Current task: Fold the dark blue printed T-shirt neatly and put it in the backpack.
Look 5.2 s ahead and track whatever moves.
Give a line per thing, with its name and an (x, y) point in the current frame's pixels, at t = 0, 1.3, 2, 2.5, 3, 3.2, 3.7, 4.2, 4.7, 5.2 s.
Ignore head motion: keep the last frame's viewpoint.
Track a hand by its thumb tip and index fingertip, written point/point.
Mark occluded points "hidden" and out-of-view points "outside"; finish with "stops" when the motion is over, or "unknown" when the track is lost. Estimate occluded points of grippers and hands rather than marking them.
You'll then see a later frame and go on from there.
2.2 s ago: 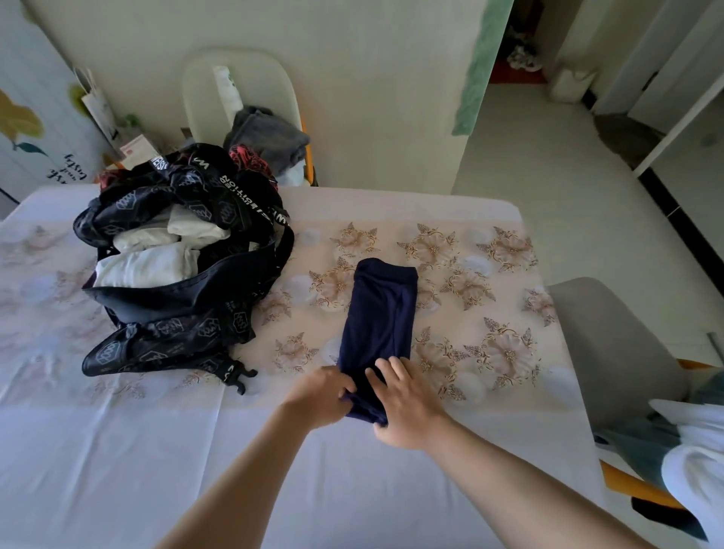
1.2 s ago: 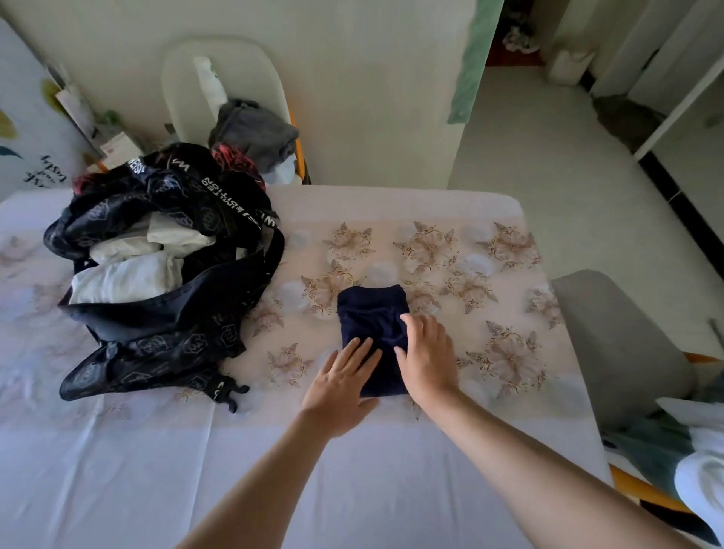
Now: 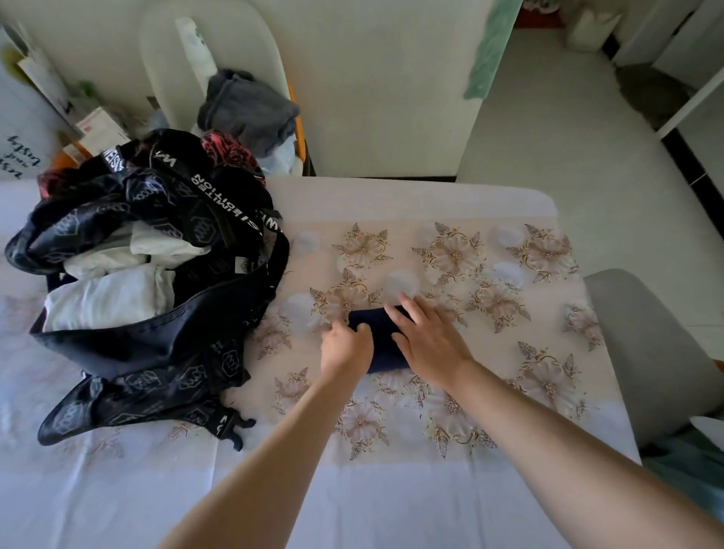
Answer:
dark blue T-shirt: (381, 337) (352, 412) (79, 292) (27, 310) (72, 345) (81, 342) (83, 345) (85, 348) (93, 345) (100, 342)
rolled white garment: (110, 299) (110, 299) (110, 299) (110, 299) (110, 299) (110, 299) (123, 299) (127, 300) (96, 300) (97, 297)
left hand: (360, 324)/(348, 323) (347, 404)/(340, 380) (100, 339)/(109, 314) (68, 356)/(75, 351) (41, 373)/(58, 363) (51, 369)/(61, 362) (61, 322)/(78, 308) (66, 301)/(77, 282) (71, 324)/(65, 285) (76, 321)/(81, 278)
right hand: (396, 330)/(391, 305) (354, 415)/(340, 382) (120, 276)/(89, 245) (71, 298)/(31, 281) (96, 350)/(84, 346) (102, 335)/(98, 332) (109, 325)/(136, 317) (103, 343)/(131, 320) (107, 321)/(126, 288) (96, 323)/(116, 313)

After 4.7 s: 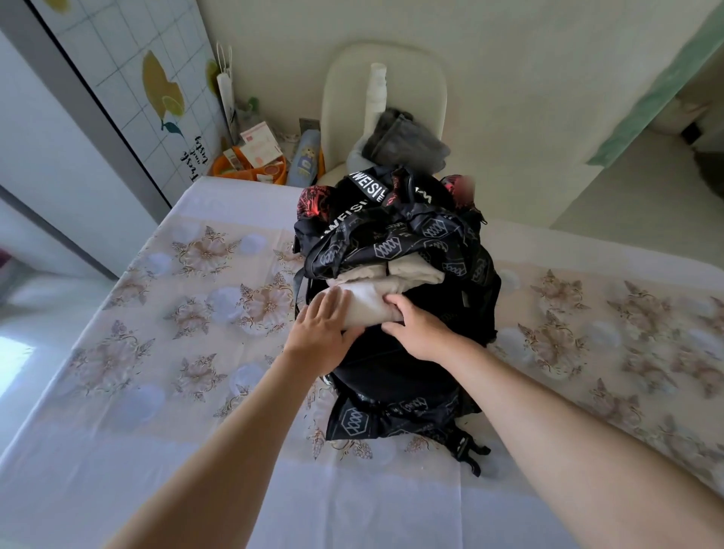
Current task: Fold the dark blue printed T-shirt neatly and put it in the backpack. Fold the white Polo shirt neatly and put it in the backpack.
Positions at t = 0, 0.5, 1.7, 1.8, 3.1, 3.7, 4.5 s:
left hand: (360, 324)/(344, 287) (365, 323)/(361, 283) outside outside outside outside (688, 395)/(701, 386)
right hand: (383, 326)/(387, 298) (393, 328)/(390, 320) outside outside outside outside outside

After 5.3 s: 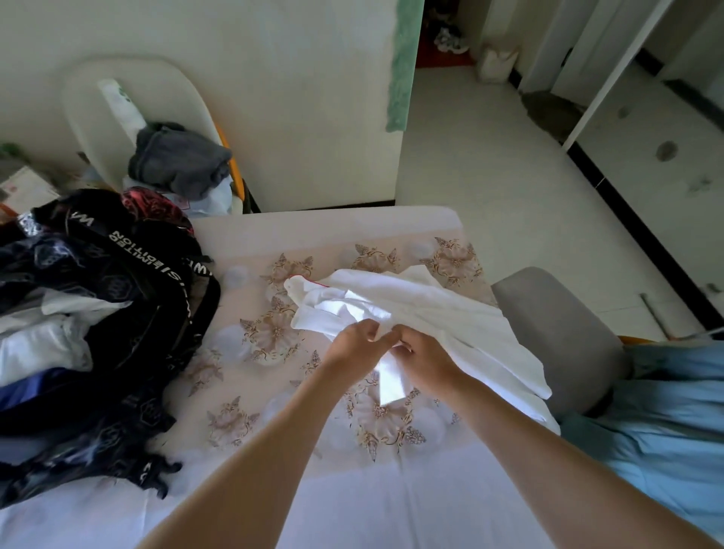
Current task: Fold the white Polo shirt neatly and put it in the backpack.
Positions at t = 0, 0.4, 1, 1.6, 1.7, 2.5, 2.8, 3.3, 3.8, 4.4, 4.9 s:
white polo shirt: (419, 328) (407, 352) (371, 388) (313, 442) (315, 437) (325, 395) (335, 396) (327, 394) (319, 364) (324, 383) (327, 349)
left hand: (397, 329)/(383, 334) (281, 352)/(306, 344) (317, 481)/(331, 441) (235, 388)/(241, 377) (259, 367)/(276, 354) (285, 302)/(291, 298) (336, 331)/(341, 334) (257, 329)/(258, 316) (256, 290)/(262, 294) (244, 330)/(247, 333) (247, 245)/(235, 238)
right hand: (392, 345)/(384, 348) (351, 379)/(356, 370) (381, 462)/(372, 414) (339, 396)/(328, 396) (360, 380)/(349, 369) (403, 283)/(405, 286) (408, 298)/(400, 276) (364, 304)/(349, 308) (349, 282)/(334, 284) (342, 301)/(344, 299) (344, 240)/(348, 230)

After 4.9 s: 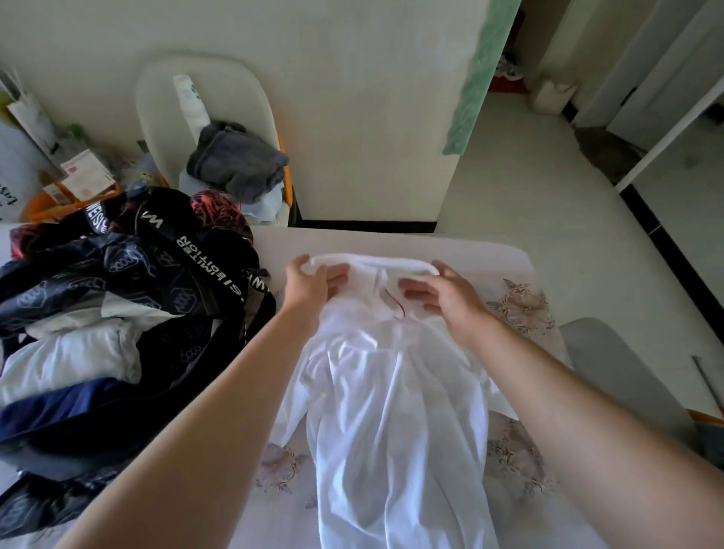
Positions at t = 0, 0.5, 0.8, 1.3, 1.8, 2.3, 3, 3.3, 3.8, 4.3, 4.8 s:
white polo shirt: (394, 396) (407, 399) (412, 397) (427, 390) (422, 417) (397, 458) (388, 455) (393, 471) (399, 499) (412, 446) (394, 398)
left hand: (322, 271)/(307, 260) (408, 360)/(404, 319) (416, 313)/(402, 286) (402, 307)/(404, 283) (359, 401)/(364, 408) (345, 489)/(342, 481) (370, 543)/(366, 517) (356, 513)/(362, 521) outside (423, 422)/(429, 399) (330, 290)/(316, 282)
right hand: (426, 279)/(426, 266) (495, 340)/(490, 333) (496, 319)/(500, 312) (495, 329)/(497, 297) (478, 379)/(483, 385) (458, 536)/(480, 473) (478, 540)/(481, 510) (491, 540)/(477, 519) outside (513, 441)/(502, 434) (417, 290)/(424, 276)

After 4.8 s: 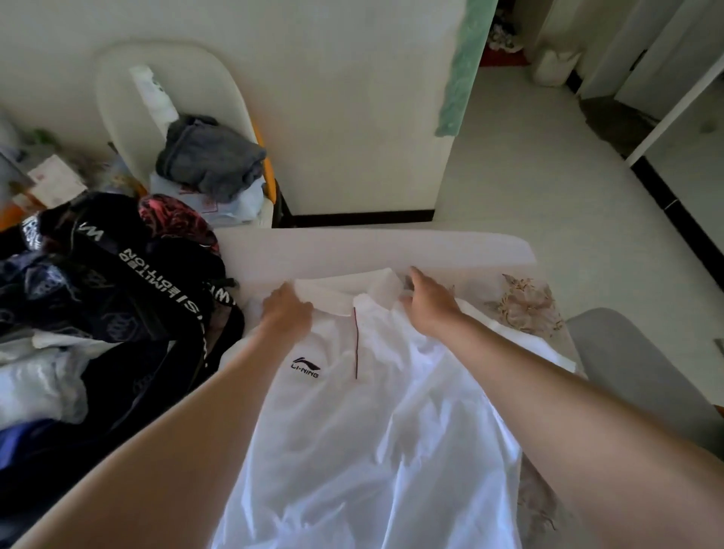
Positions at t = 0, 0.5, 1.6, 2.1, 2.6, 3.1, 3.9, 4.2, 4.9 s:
white polo shirt: (379, 419) (371, 407) hidden (413, 462) (413, 390) (407, 383) (424, 388) (414, 385) (389, 406)
left hand: (302, 299)/(288, 291) (288, 262)/(287, 254) unknown
right hand: (402, 294)/(410, 277) (426, 282)/(429, 278) unknown

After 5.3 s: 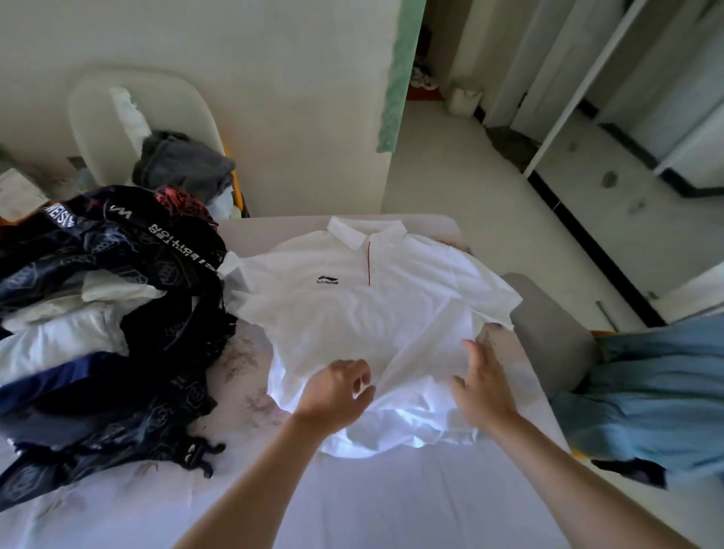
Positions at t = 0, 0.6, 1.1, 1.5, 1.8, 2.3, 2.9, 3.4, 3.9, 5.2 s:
white polo shirt: (368, 334) (389, 342) (407, 350) (398, 314) (381, 307) (395, 355) (384, 363) (389, 357) (376, 349) (402, 346)
left hand: (371, 385)/(365, 382) (353, 403)/(360, 406) (380, 427)/(378, 417) (357, 324)/(369, 305) (344, 394)/(363, 346) (369, 385)/(359, 400) (315, 309)/(327, 302) (366, 375)/(374, 367) (263, 282)/(260, 285) (418, 354)/(410, 347)
right hand: (454, 379)/(465, 346) (479, 388)/(473, 395) (480, 397)/(479, 392) (444, 321)/(434, 311) (437, 362)/(408, 332) (458, 359)/(461, 363) (440, 301)/(434, 302) (429, 329)/(412, 329) (456, 290)/(448, 284) (518, 391)/(513, 392)

